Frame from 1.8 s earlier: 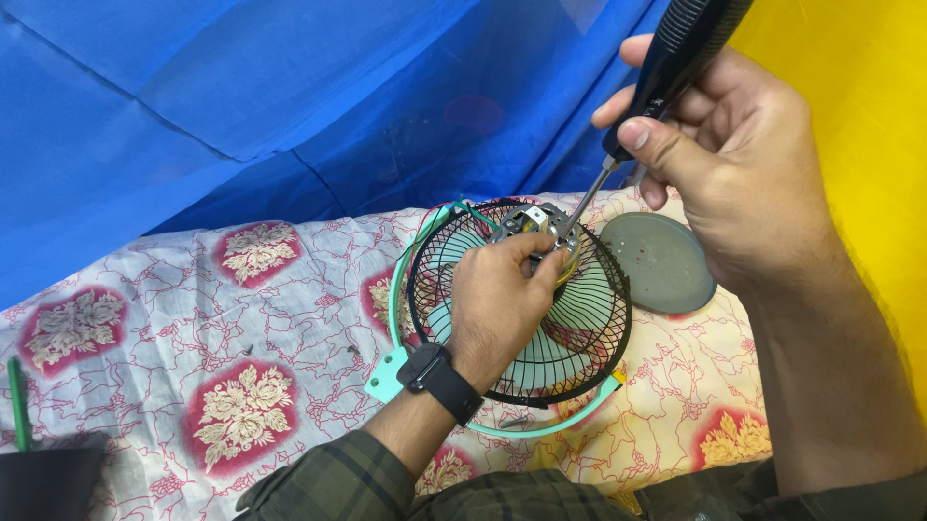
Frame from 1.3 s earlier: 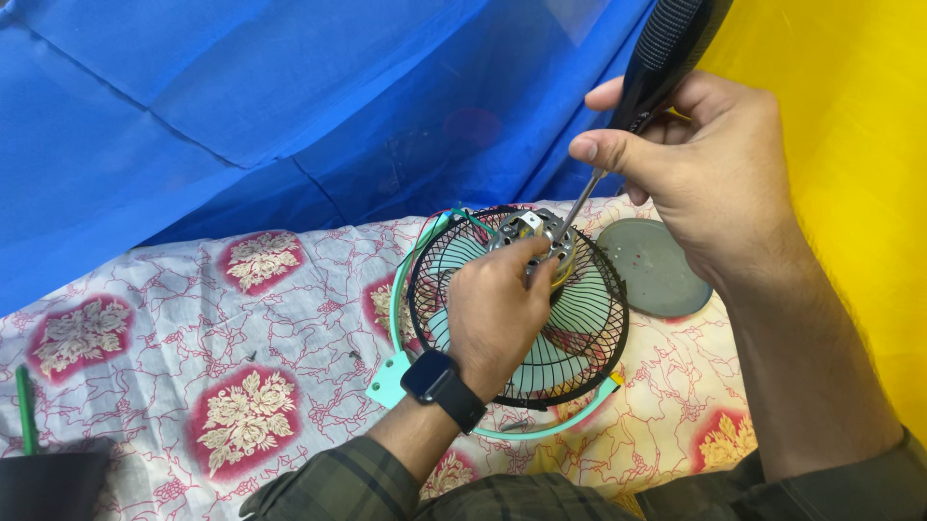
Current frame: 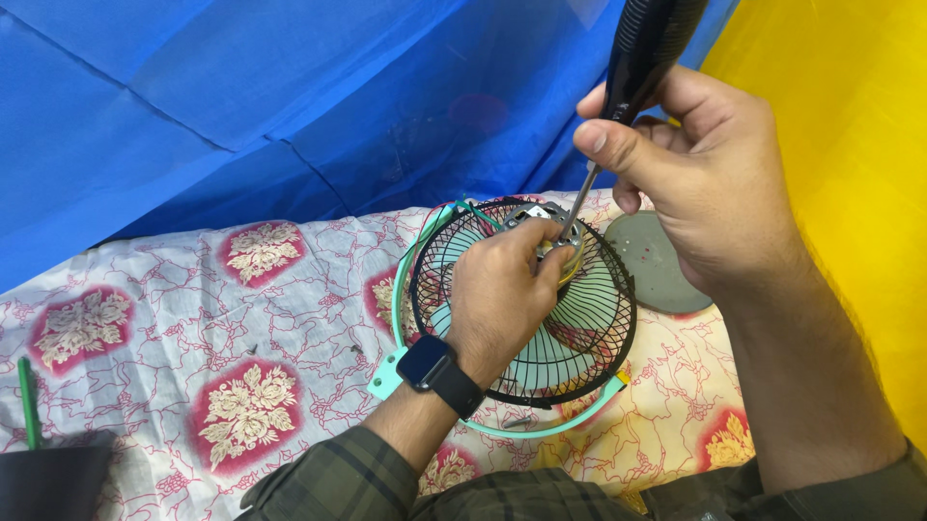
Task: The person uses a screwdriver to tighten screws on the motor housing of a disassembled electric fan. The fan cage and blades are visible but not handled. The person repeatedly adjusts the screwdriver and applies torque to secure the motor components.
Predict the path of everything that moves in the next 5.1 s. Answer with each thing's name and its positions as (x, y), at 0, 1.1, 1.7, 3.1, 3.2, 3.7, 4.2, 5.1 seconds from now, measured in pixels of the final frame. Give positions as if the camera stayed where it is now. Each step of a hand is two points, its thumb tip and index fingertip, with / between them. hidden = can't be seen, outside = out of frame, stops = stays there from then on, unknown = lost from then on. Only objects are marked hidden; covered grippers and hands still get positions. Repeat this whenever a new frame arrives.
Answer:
black-handled screwdriver: (629, 84) (625, 79) (625, 78) (663, 75) (665, 82) (649, 81) (596, 95) (799, 118)
left hand: (572, 250)/(560, 237) (583, 244)/(578, 239) (590, 228)/(582, 219) (605, 251)/(570, 250) (608, 247)/(566, 247) (592, 231)/(584, 218) (620, 254)/(582, 251) (581, 253)/(587, 213)
right hand: (587, 135)/(592, 103) (602, 124)/(595, 90) (612, 138)/(601, 96) (607, 124)/(600, 96) (594, 138)/(598, 104) (617, 138)/(616, 98) (599, 146)/(585, 114) (776, 142)/(776, 131)

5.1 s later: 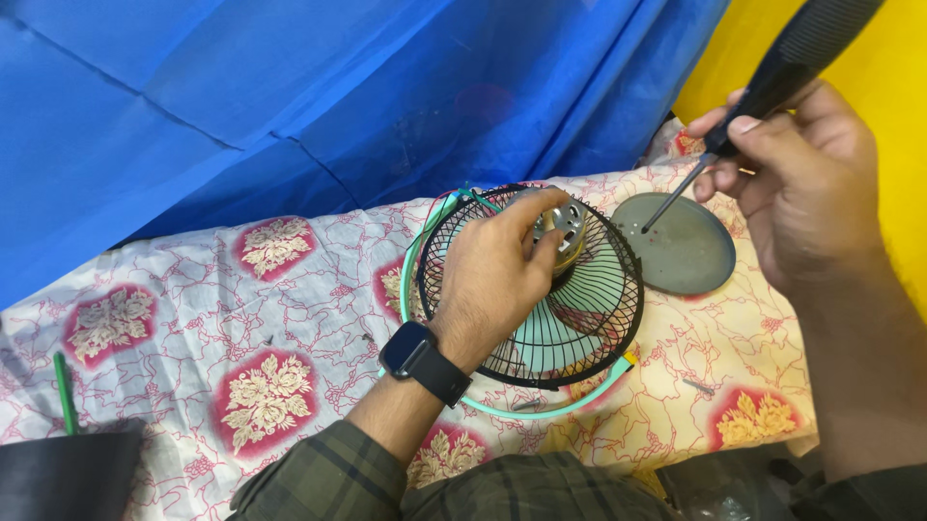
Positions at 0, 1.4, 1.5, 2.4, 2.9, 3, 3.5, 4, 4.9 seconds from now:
black-handled screwdriver: (765, 93) (560, 197) (564, 198) (608, 162) (662, 144) (664, 148) (633, 168) (627, 173) (593, 177)
small metal screw: (645, 229) (531, 232) (536, 237) hidden hidden hidden (345, 319) stops
left hand: (557, 239)/(563, 199) (514, 197)/(533, 187) (525, 207)/(540, 185) (371, 317)/(360, 300) (400, 269)/(370, 266) (443, 234)/(430, 232) (568, 213)/(525, 167) (569, 198)/(551, 172) (559, 200)/(544, 169)
right hand: (743, 118)/(743, 107) (547, 226)/(546, 193) (548, 227)/(546, 200) (574, 199)/(569, 194) (625, 185)/(619, 172) (626, 187)/(626, 174) (605, 207)/(607, 189) (600, 213)/(599, 198) (586, 218)/(576, 184)

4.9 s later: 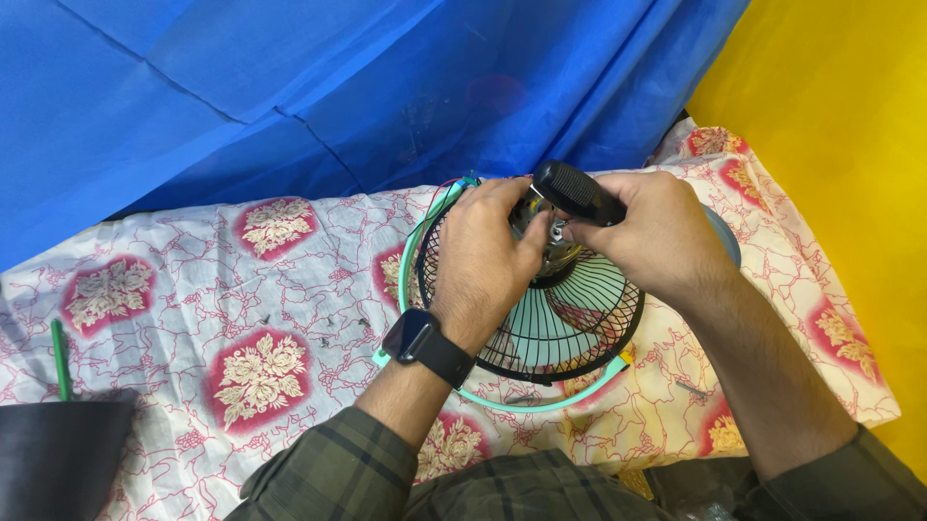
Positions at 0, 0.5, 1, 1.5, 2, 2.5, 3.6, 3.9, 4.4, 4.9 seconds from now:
black-handled screwdriver: (579, 194) (572, 192) (564, 194) (569, 187) (572, 179) (577, 186) (576, 171) (582, 171) stops
left hand: (543, 215)/(531, 183) (542, 213)/(526, 179) (539, 217)/(516, 196) (542, 238)/(543, 221) (558, 245)/(545, 216) (556, 244)/(541, 222) (544, 227)/(544, 215) (551, 230)/(546, 218) (551, 227)/(541, 218) (544, 225)/(544, 215)
right hand: (569, 234)/(563, 199) (561, 230)/(556, 195) (556, 238)/(554, 214) (557, 225)/(561, 216) (553, 225)/(555, 217) (560, 226)/(563, 212) (566, 214)/(567, 218) (571, 209)/(573, 223) (560, 209)/(555, 211) (558, 216)/(562, 215)

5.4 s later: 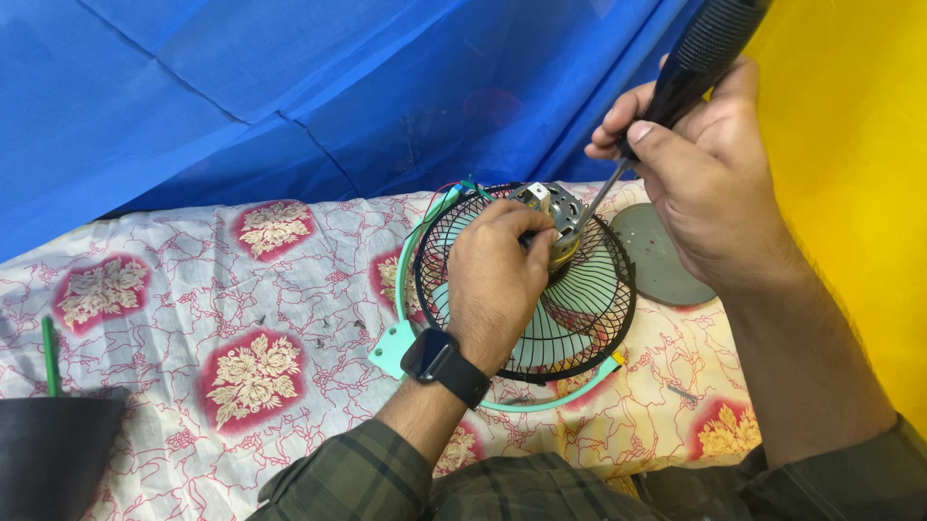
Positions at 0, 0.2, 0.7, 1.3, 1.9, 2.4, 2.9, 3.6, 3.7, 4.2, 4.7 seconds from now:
black-handled screwdriver: (672, 95) (669, 88) (631, 87) (639, 85) (658, 86) (643, 95) (643, 91) (665, 90) (659, 92) (656, 94) (636, 89)
right hand: (639, 128)/(670, 70) (631, 126)/(674, 48) (585, 122)/(643, 58) (589, 116)/(627, 65) (609, 132)/(614, 102) (586, 143)/(599, 109) (594, 139)/(599, 112) (612, 128)/(612, 104) (610, 135)/(609, 107) (577, 146)/(612, 112) (598, 135)/(595, 113)

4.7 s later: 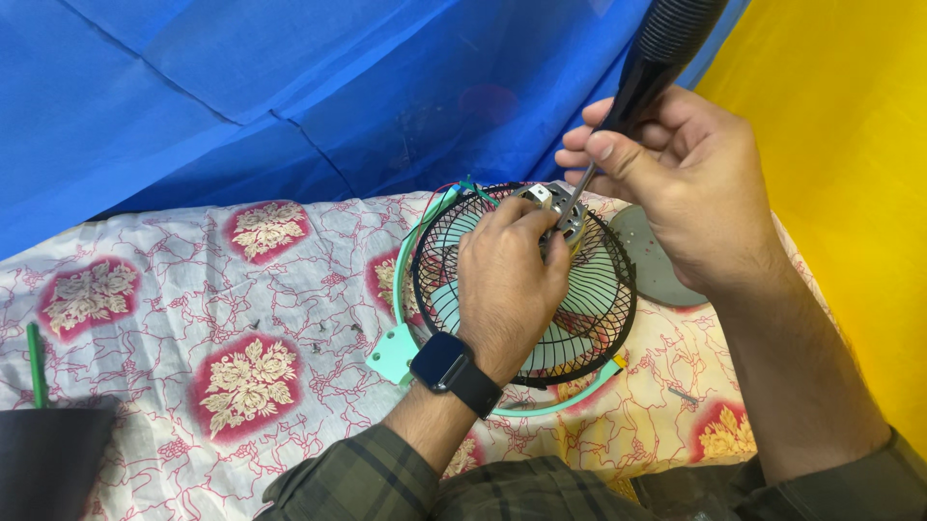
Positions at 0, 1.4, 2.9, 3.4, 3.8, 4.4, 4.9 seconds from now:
black-handled screwdriver: (639, 90) (659, 96) (651, 93) (643, 92) (623, 104) (653, 94) (654, 92)
right hand: (601, 137)/(597, 114) (596, 132)/(595, 95) (627, 138)/(600, 105) (603, 127)/(602, 94) (592, 151)/(604, 120) (594, 147)/(612, 103) (610, 149)/(594, 109)

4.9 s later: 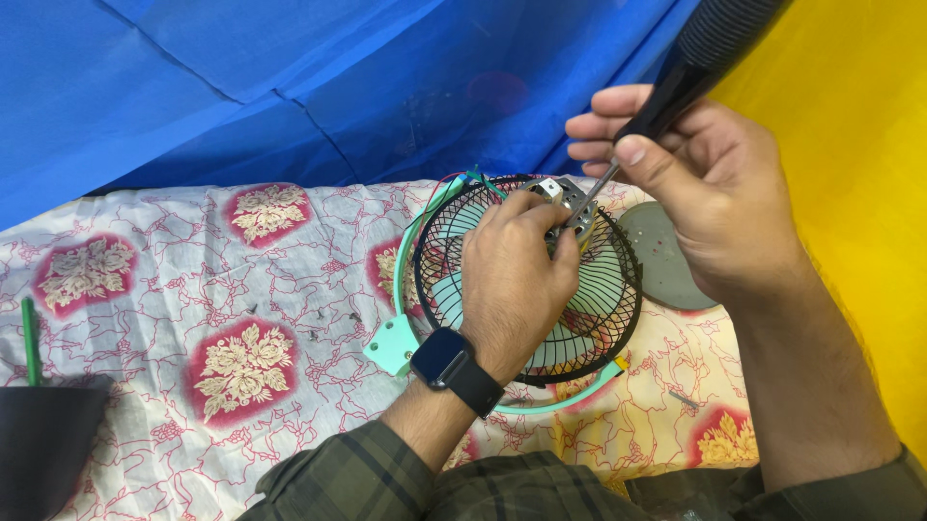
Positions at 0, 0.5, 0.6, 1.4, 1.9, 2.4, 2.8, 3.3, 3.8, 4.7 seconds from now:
black-handled screwdriver: (672, 90) (642, 89) (642, 89) (672, 88) (667, 91) (661, 90) (661, 94) (663, 97) (675, 95) (663, 91)
right hand: (624, 147)/(609, 105) (634, 140)/(602, 107) (614, 140)/(601, 109) (593, 142)/(621, 98) (607, 138)/(622, 99) (592, 139)/(610, 103) (648, 142)/(615, 111) (640, 138)/(615, 102) (615, 138)/(633, 107) (634, 121)/(610, 96)

